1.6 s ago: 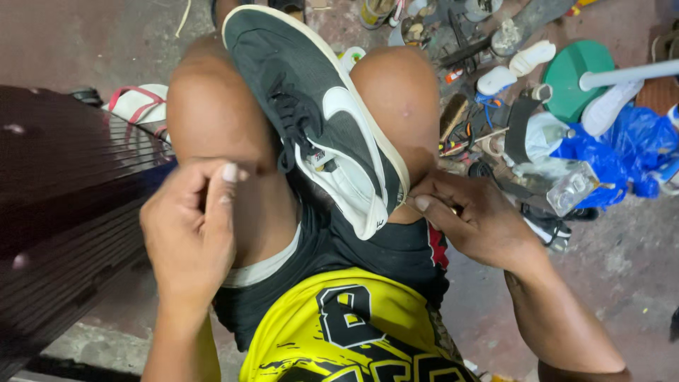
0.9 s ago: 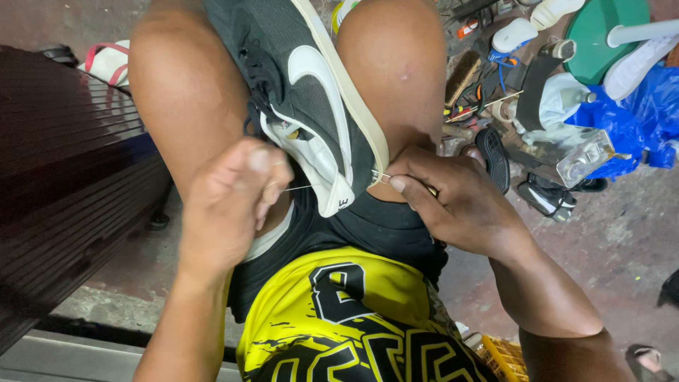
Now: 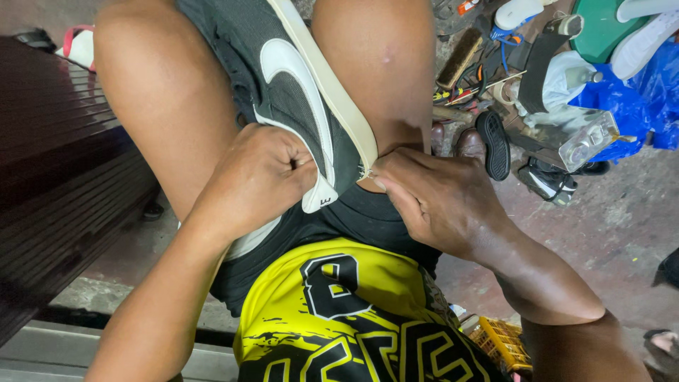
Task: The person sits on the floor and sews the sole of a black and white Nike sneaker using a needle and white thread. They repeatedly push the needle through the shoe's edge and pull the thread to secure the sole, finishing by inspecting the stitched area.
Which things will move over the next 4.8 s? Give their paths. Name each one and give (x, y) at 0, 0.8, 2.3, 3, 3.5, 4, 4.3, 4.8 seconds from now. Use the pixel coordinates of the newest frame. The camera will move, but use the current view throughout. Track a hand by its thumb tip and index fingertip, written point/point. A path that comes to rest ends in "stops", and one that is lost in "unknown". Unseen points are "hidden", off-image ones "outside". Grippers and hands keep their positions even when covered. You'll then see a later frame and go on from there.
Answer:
black and white Nike sneaker: (292, 80) (291, 67) (302, 76) (271, 85) (273, 98) (282, 100) (285, 99) (288, 97)
sewing awl needle with brass-coloured handle: (380, 176) (378, 169) (372, 191) (413, 235) hidden hidden hidden (397, 210)
white thread: (366, 173) hidden (358, 196) (344, 228) (337, 207) (372, 155) (381, 181) (364, 204)
left hand: (310, 168)/(302, 174) (321, 166)/(320, 163) (343, 213)/(335, 205) (300, 243)/(314, 198) (350, 237)/(307, 166) (357, 239)/(300, 154) (356, 235)/(290, 140) (272, 183)/(276, 159)
right hand: (384, 182)/(382, 177) (370, 176)/(402, 181) (370, 198)/(394, 198) (388, 248)/(393, 247) (363, 190)/(359, 180) (632, 96)/(647, 60) (412, 202)/(404, 171) (378, 217)/(378, 161)

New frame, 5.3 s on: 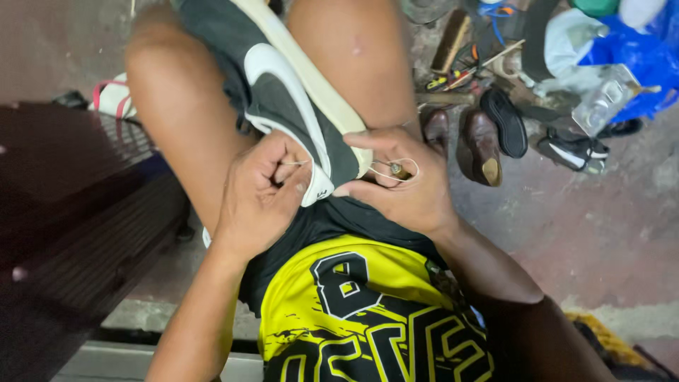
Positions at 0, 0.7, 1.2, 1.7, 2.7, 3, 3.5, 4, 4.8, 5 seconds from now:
black and white Nike sneaker: (284, 83) (290, 70) (275, 77) (278, 86) (260, 87) (247, 80) (249, 80) (266, 91) (234, 76) (228, 72)
sewing awl needle with brass-coloured handle: (395, 169) (385, 172) (391, 172) (432, 190) hidden hidden (338, 79) (440, 73) (420, 148) (415, 145)
white thread: (401, 170) (236, 171) (175, 180) (201, 177) (347, 179) (355, 168) (368, 151) (380, 136) (431, 107) (438, 101)
left hand: (312, 173)/(311, 166) (182, 154)/(157, 198) (306, 175)/(319, 163) (296, 180)/(296, 181) (312, 177)/(306, 180) (308, 171)/(312, 167) (309, 166)/(303, 168) (314, 180)/(314, 167) (382, 129)/(353, 127) (391, 140)/(357, 127)
right hand: (341, 195)/(354, 144) (341, 181)/(347, 142) (346, 187)/(348, 145) (397, 221)/(399, 116) (363, 144)/(373, 161) (307, 114)/(342, 131) (308, 84)/(348, 116) (428, 82)/(414, 98) (379, 141)/(393, 107) (382, 140)/(396, 108)

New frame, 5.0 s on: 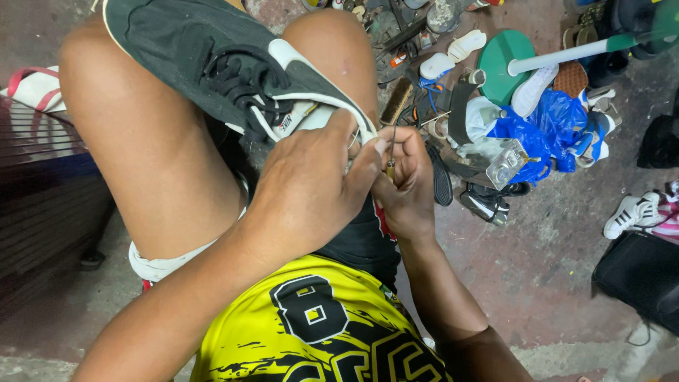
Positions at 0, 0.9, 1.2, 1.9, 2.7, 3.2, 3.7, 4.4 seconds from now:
black and white Nike sneaker: (242, 76) (245, 112) (242, 108) (255, 104) (268, 107) (267, 107) (268, 109) (268, 101)
sewing awl needle with brass-coloured handle: (390, 164) (394, 194) (382, 193) (359, 178) (363, 175) (370, 177) stops
white thread: (414, 125) (370, 148) stops
left hand: (380, 149)/(349, 139) (329, 210)/(320, 200) (325, 209)/(316, 198) (327, 195)/(315, 184) (330, 194)/(306, 202) (327, 192)/(317, 183) stops
right hand: (362, 159)/(375, 133) (383, 187)/(370, 170) (380, 192)/(365, 170) (376, 188)/(357, 164) (384, 180)/(365, 163) (381, 182)/(359, 167) (372, 183)/(363, 174) (364, 183)/(358, 175)

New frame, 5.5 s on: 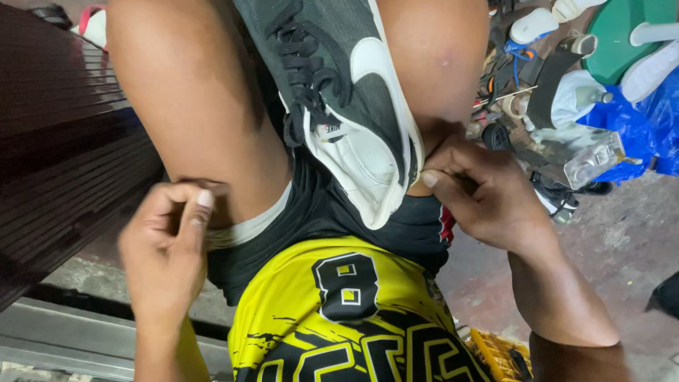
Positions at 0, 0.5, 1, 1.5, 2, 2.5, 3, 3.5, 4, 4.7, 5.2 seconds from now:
black and white Nike sneaker: (345, 90) (324, 81) (324, 78) (323, 82) (324, 89) (329, 81) (323, 74) (301, 92) (293, 93) (295, 98) (299, 99)
sewing awl needle with brass-coloured handle: (437, 178) (437, 176) (420, 183) (390, 175) (399, 173) (407, 170) (431, 172) (383, 190) (385, 208) stops
white thread: (416, 178) (398, 173) (387, 173) (382, 176) (394, 173) (405, 170) (407, 168) (376, 181) (336, 200) (410, 154) (384, 162)
left hand: (207, 188)/(213, 194) (344, 185)/(338, 187) (331, 155)/(336, 143) (334, 172)/(328, 177) (336, 173)/(321, 185) (344, 172)/(344, 170) (310, 182)/(307, 161) (346, 206)/(341, 195) (294, 216)/(315, 171) (358, 234)/(325, 143) (359, 223)/(324, 126)
right hand: (428, 177)/(428, 177) (412, 175)/(418, 173) (402, 179)/(403, 174) (397, 184)/(403, 177) (425, 205)/(405, 179) (394, 179)/(448, 184) (432, 176)/(478, 184) (381, 200)/(424, 195) (362, 218)/(373, 207) (548, 73)/(548, 68) (407, 209)/(404, 170)

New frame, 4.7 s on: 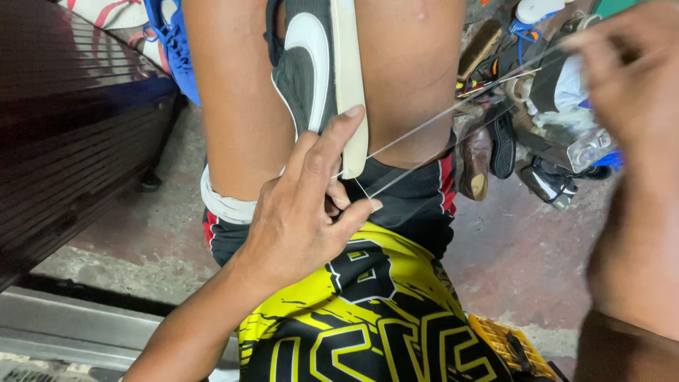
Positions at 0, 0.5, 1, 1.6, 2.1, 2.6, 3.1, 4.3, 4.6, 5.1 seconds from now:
black and white Nike sneaker: (318, 62) (324, 62) (334, 59) (349, 55) (362, 56) (352, 65) (347, 68) (322, 36) (345, 59) (348, 58)
sewing awl needle with brass-coloured handle: (403, 186) (404, 187) (422, 174) (433, 168) (430, 167) (442, 180) (427, 184) (418, 110) (432, 125) (453, 148)
white thread: (424, 133) (405, 132) (428, 119) (445, 173) (281, 142) (281, 116) (409, 175) hidden hidden (417, 142)
left hand: (374, 208)/(350, 109) (378, 195)/(349, 90) (318, 136)/(323, 118) (350, 156)/(306, 170) (230, 125)/(204, 126) (347, 163)/(346, 157) (348, 152)/(323, 166) (363, 162)/(359, 161) (355, 157)/(353, 151) (354, 167)/(351, 164)
right hand: (566, 52)/(566, 47) (420, 187)/(420, 145) (384, 203)/(396, 141) (369, 188)/(408, 130) (370, 180)/(406, 132) (406, 218)/(444, 111) (401, 188)/(417, 177) (386, 81)/(401, 103) (437, 82)/(436, 119) (471, 165)/(454, 136)

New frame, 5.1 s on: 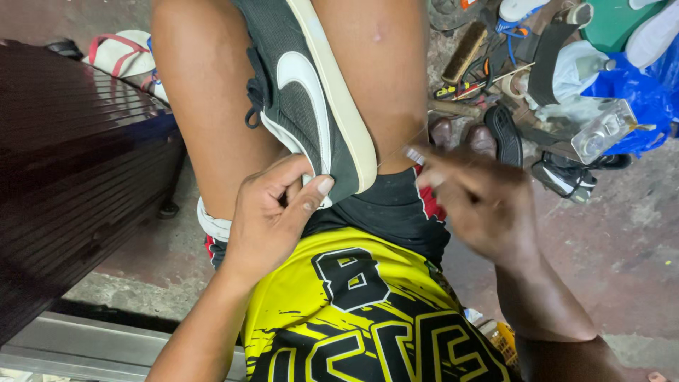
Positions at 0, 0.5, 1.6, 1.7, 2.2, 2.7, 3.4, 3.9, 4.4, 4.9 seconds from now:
black and white Nike sneaker: (308, 87) (302, 86) (308, 87) (310, 87) (307, 88) (306, 87) (311, 82) (322, 101) (315, 97) (301, 98)
sewing awl needle with brass-coloured handle: (418, 158) (409, 195) (379, 167) (379, 167) (406, 174) (378, 168) (386, 169) (391, 170) (421, 177) (375, 176)
white thread: (384, 162) (384, 162) (384, 162) (384, 162) (384, 162) (384, 162) (310, 176) (257, 186) (364, 175) (351, 177)
left hand: (326, 185)/(323, 182) (323, 184)/(323, 178) (345, 183)/(318, 195) (343, 181)/(318, 194) (340, 177)/(332, 180) (339, 173)/(328, 181) (336, 161)/(332, 161) (220, 195)/(230, 201) (330, 194)/(328, 188) (303, 167)/(310, 165)
right hand: (438, 172)/(417, 146) (399, 194)/(377, 165) (406, 179)/(382, 158) (403, 179)/(378, 160) (393, 179)/(387, 170) (379, 180)/(379, 178) (372, 169)/(373, 165) (394, 177)/(395, 168) (404, 177)/(408, 174) (385, 182)/(386, 177)

